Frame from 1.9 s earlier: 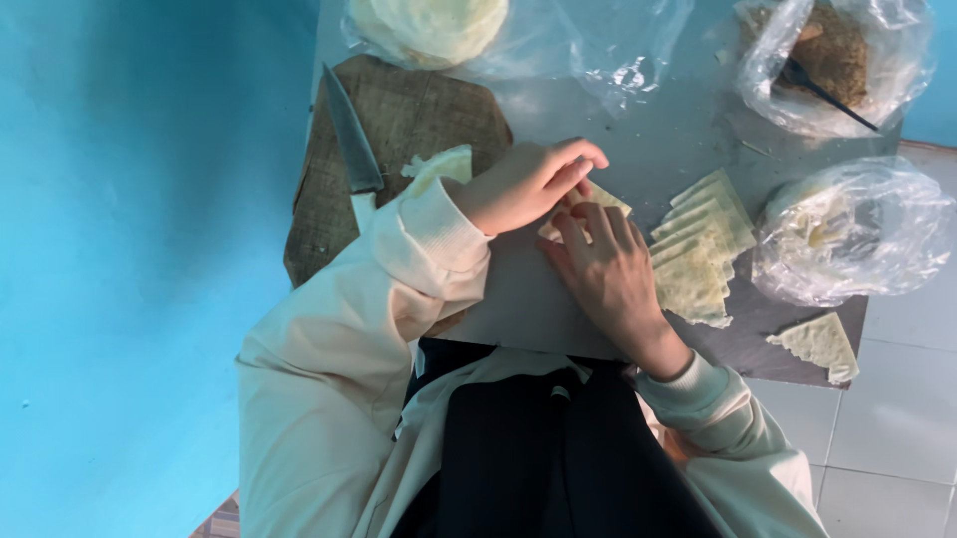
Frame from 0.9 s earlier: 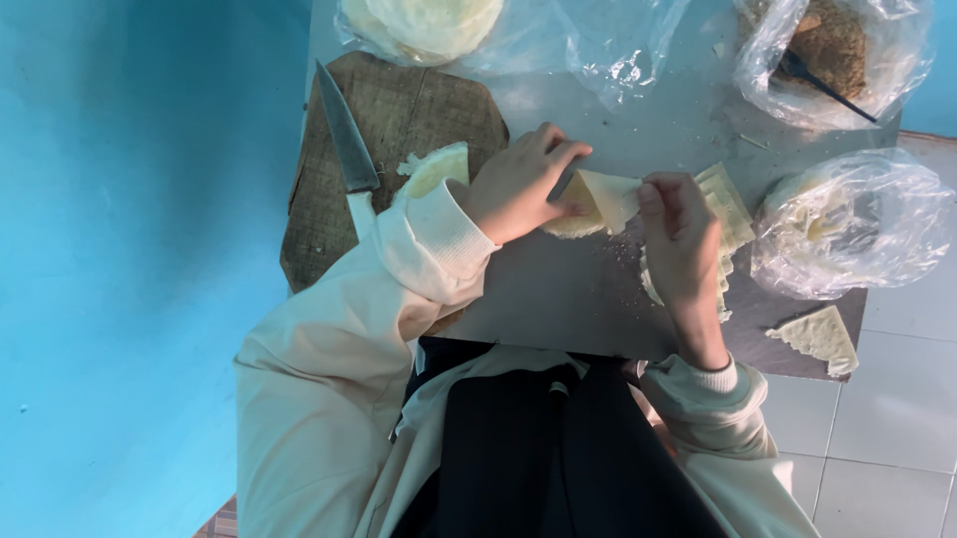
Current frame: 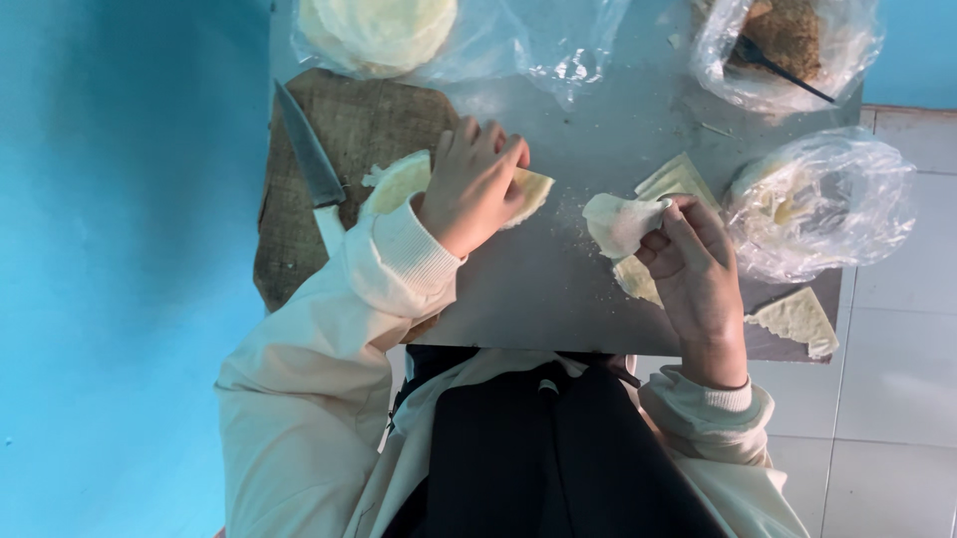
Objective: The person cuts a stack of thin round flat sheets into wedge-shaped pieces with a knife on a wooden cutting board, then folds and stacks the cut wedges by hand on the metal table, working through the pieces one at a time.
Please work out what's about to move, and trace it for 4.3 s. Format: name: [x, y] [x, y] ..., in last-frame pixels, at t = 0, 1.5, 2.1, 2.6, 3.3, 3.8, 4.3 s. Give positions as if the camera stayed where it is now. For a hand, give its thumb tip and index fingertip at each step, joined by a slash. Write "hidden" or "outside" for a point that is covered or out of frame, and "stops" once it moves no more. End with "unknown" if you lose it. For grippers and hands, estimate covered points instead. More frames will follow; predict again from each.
small stack of pastry wedges: [523, 194] [504, 199] [504, 199] [504, 199] [504, 199] [505, 198] [557, 217]
thin pastry wedge: [621, 223] [633, 275] [638, 287] [640, 287] [633, 284] [633, 284] hidden
left hand: [517, 180]/[519, 164] [602, 276]/[624, 251] [629, 280]/[619, 275] [634, 280]/[628, 261] [612, 258]/[605, 238] [491, 184]/[485, 152] [559, 216]/[552, 191]
right hand: [677, 210]/[660, 206] [679, 286]/[676, 269] [670, 308]/[673, 292] [674, 307]/[677, 288] [674, 300]/[691, 285] [636, 289]/[639, 271] [588, 227]/[606, 191]

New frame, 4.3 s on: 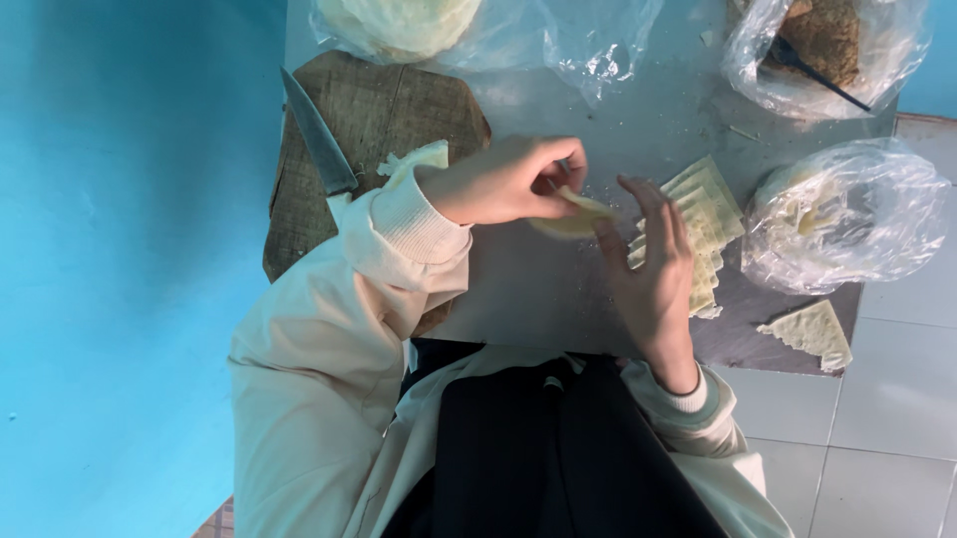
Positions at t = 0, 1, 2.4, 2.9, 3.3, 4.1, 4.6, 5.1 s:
small stack of pastry wedges: [574, 215] [608, 206] [572, 180] [572, 180] [572, 180] [572, 180] [566, 187] [490, 200]
thin pastry wedge: hidden hidden [703, 230] [625, 265] [655, 312] [665, 300] stops
left hand: [576, 213]/[569, 187] [592, 187]/[609, 200] [575, 191]/[570, 155] [609, 267]/[629, 238] [619, 330]/[635, 284] [635, 309]/[626, 266] [547, 191]/[527, 156] [477, 194]/[467, 159]
right hand: [606, 227]/[627, 191] [582, 253]/[600, 236] [750, 228]/[738, 231] [637, 279]/[657, 256] [655, 331]/[668, 319] [665, 310]/[688, 294] [701, 300]/[721, 281] [716, 299]/[734, 282]

